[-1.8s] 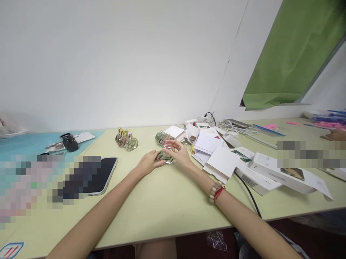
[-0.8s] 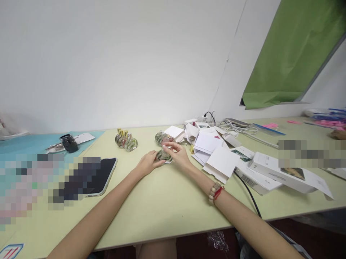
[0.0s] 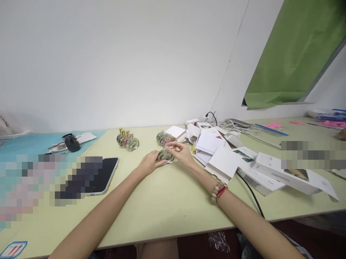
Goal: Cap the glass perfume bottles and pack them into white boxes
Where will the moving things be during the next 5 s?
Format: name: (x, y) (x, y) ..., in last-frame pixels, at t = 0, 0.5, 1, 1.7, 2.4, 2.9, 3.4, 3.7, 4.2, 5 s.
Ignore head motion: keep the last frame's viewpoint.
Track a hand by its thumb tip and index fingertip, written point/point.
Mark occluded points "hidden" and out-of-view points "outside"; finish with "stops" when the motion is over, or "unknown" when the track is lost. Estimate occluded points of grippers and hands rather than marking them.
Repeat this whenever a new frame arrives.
left hand: (167, 161)/(159, 161) (167, 161)/(163, 154) (166, 161)/(163, 156) (166, 160)/(162, 158) (166, 160)/(161, 159) (166, 159)/(161, 159) (166, 159)/(162, 158) (167, 160)/(162, 158) (164, 156)/(165, 149) (167, 159)/(169, 153)
right hand: (168, 148)/(167, 145) (180, 139)/(178, 139) (168, 147)/(167, 146) (186, 149)/(183, 142) (194, 144)/(192, 142) (192, 147)/(191, 143) (189, 148)/(188, 144) (191, 148)/(188, 143) (193, 146)/(189, 144) (171, 146)/(169, 144)

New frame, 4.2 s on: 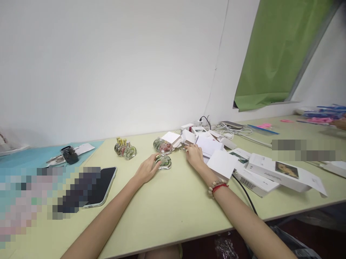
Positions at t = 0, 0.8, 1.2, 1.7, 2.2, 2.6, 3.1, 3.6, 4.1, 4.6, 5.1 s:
round green glass perfume bottle: (163, 162) (167, 165) (167, 166) (156, 160) (136, 154) (133, 155) (130, 155) stops
round pink glass perfume bottle: (165, 147) (165, 147) (165, 147) (165, 147) (165, 147) (165, 147) (165, 149) (161, 160) stops
silver perfume cap: hidden (164, 153) (163, 155) (156, 151) (135, 147) (132, 147) (128, 146) stops
left hand: (160, 162)/(161, 155) (163, 165)/(165, 159) (163, 166)/(164, 160) (157, 163)/(154, 161) (137, 158)/(131, 155) (140, 154)/(138, 149) (157, 161)/(156, 150) (160, 163)/(158, 155) (161, 164)/(158, 163) stops
right hand: (188, 151)/(184, 149) (165, 152)/(163, 150) (164, 155)/(165, 154) (165, 165)/(162, 156) (170, 161)/(169, 146) (169, 161)/(169, 144) (168, 156)/(170, 147) (168, 159)/(164, 158) (184, 157)/(180, 155) (185, 157)/(179, 155) (170, 153)/(167, 152)

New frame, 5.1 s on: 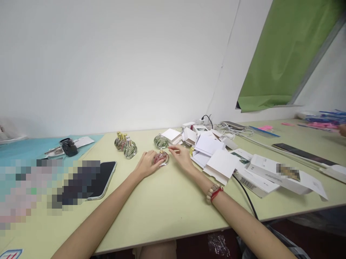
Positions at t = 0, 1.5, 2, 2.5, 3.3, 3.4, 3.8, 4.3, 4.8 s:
gold perfume cap: hidden hidden hidden hidden hidden hidden (183, 150) (162, 150) (158, 150)
left hand: (163, 161)/(159, 161) (163, 161)/(160, 160) (163, 161)/(162, 159) (164, 161)/(161, 160) (163, 161)/(160, 161) (164, 161)/(160, 161) (163, 161)/(163, 154) (163, 161)/(164, 154) (159, 160)/(155, 157)
right hand: (171, 150)/(168, 149) (164, 152)/(160, 149) (164, 153)/(160, 151) (163, 153)/(162, 143) (179, 149)/(179, 144) (184, 153)/(184, 146) (186, 150)/(181, 147) (165, 150)/(160, 146) (162, 158)/(164, 143)

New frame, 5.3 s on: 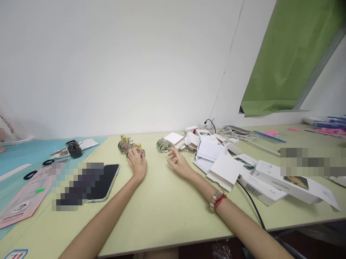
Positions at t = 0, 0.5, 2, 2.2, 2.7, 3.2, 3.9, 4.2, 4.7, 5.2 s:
round green glass perfume bottle: (164, 146) (164, 146) (163, 162) stops
left hand: (142, 156)/(140, 151) (160, 165)/(163, 165) (163, 164)/(162, 157) (163, 164)/(163, 156) (163, 165)/(163, 157) (164, 165)/(163, 156) (164, 165)/(164, 157) (164, 165)/(164, 155) (164, 164)/(164, 155) (162, 162)/(163, 155)
right hand: (169, 161)/(169, 149) (165, 159)/(170, 141) (183, 154)/(179, 153) (181, 155)/(177, 152) (173, 154)/(170, 150) (170, 146)/(168, 145) (163, 155)/(162, 152) (164, 155)/(161, 151) (163, 154)/(162, 151) (189, 156)/(189, 153)

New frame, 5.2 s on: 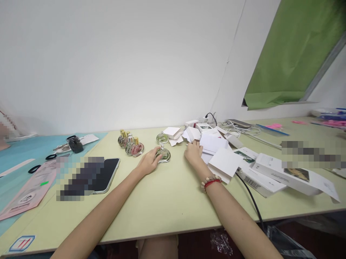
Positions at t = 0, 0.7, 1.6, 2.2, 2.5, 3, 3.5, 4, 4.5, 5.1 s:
silver perfume cap: hidden hidden hidden hidden (177, 147) (165, 146) (163, 146) stops
left hand: (161, 156)/(162, 149) (162, 157)/(165, 144) (161, 154)/(162, 149) (161, 154)/(161, 149) (161, 155)/(161, 147) (163, 156)/(166, 145) (162, 157)/(165, 145) (152, 154)/(153, 146) (152, 155)/(154, 147) (157, 150)/(157, 143)
right hand: (188, 149)/(188, 147) (188, 150)/(187, 150) (163, 146)/(162, 142) (188, 151)/(185, 150) (179, 147)/(178, 149) (167, 145)/(163, 145) (164, 145)/(161, 148) (162, 147)/(161, 144) (161, 156)/(159, 145) (161, 156)/(159, 145)

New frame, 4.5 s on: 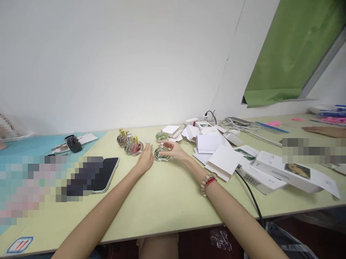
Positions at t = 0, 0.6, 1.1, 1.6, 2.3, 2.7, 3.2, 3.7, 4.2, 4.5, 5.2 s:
round green glass perfume bottle: (162, 154) (163, 154) (163, 153) (162, 152) (164, 153) (163, 152) (160, 154) (162, 152) (148, 148) (142, 147) (139, 147)
silver perfume cap: (162, 145) (161, 145) (162, 145) (161, 144) hidden hidden (160, 145) (160, 145) (147, 142) (141, 141) (139, 140)
left hand: (152, 154)/(153, 146) (156, 148)/(157, 142) (155, 145)/(157, 142) (157, 140)/(158, 141) (162, 146)/(165, 142) (163, 145)/(166, 142) (163, 149)/(159, 145) (168, 154)/(164, 144) (152, 148)/(144, 141) (145, 147)/(132, 133) (133, 160)/(114, 146)
right hand: (161, 155)/(159, 144) (160, 155)/(158, 144) (161, 160)/(160, 153) (159, 159)/(159, 150) (158, 160)/(155, 150) (158, 160)/(156, 150) (165, 144)/(161, 136) (160, 147)/(158, 144) (165, 147)/(163, 140) stops

